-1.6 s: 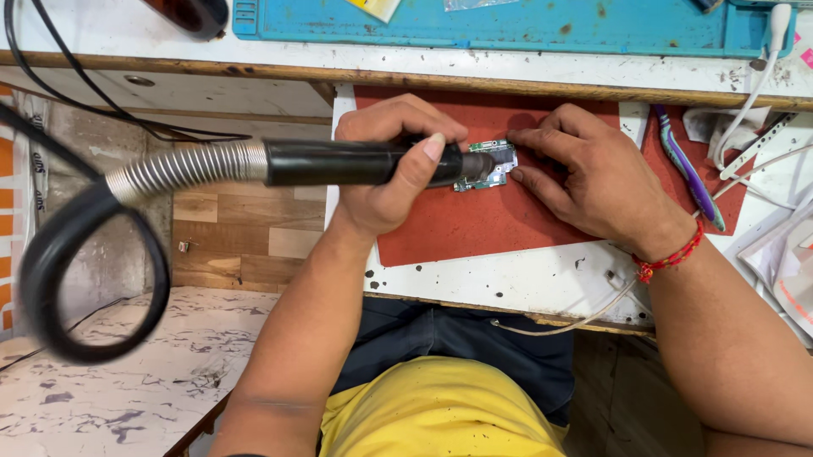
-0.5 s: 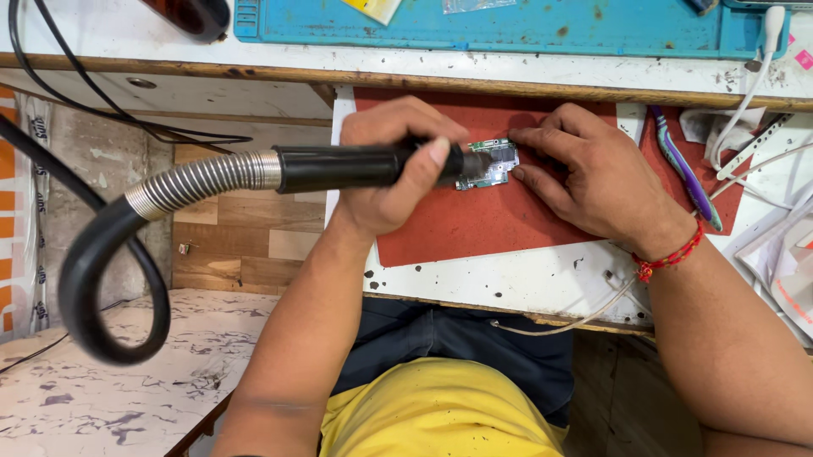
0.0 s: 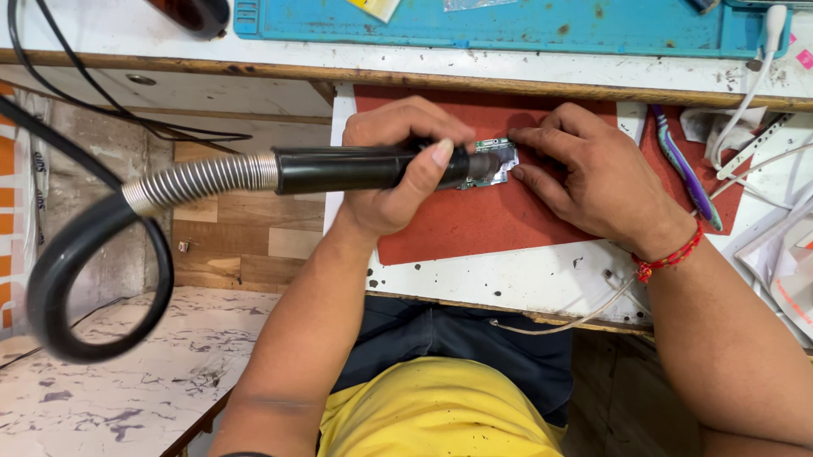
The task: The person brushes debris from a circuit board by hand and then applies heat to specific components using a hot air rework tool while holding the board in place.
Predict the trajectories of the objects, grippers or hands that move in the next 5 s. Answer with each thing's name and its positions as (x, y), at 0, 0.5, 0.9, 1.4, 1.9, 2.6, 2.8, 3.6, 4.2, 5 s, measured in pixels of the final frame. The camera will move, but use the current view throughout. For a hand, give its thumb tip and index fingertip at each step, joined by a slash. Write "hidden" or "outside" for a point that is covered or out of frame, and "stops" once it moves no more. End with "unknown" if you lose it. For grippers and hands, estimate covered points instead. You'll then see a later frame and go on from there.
black hot air rework wand with hose: (351, 169) (353, 163) (346, 165) (344, 153) (344, 157) (345, 164) (347, 163) (348, 153) (349, 161) (335, 153)
left hand: (439, 142)/(450, 136) (441, 143)/(455, 139) (439, 138)/(450, 135) (435, 131)/(450, 126) (436, 132)/(451, 132) (437, 138)/(449, 139) (441, 149)/(452, 148) (428, 121)/(441, 120) (427, 132)/(445, 130) (418, 129)/(438, 127)

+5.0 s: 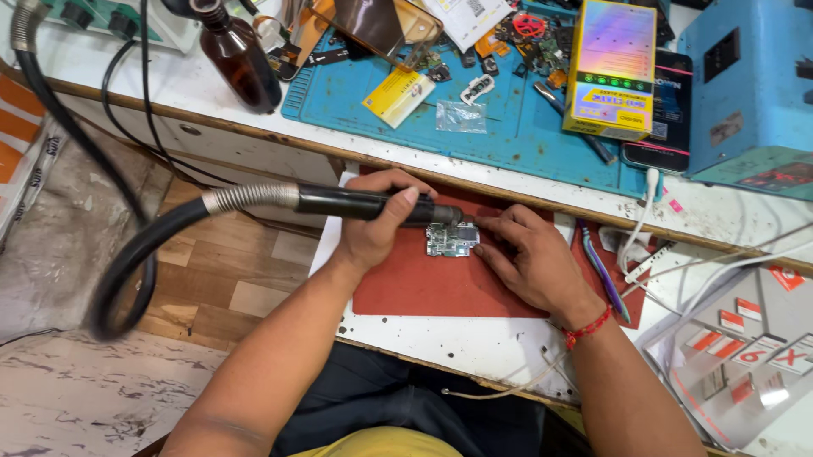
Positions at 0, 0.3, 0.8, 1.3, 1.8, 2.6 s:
black hot air rework wand with hose: (353, 204) (360, 208) (354, 210) (352, 209) (364, 221) (358, 209)
right hand: (478, 249)/(477, 223) (484, 250)/(485, 223) (489, 253)/(487, 225) stops

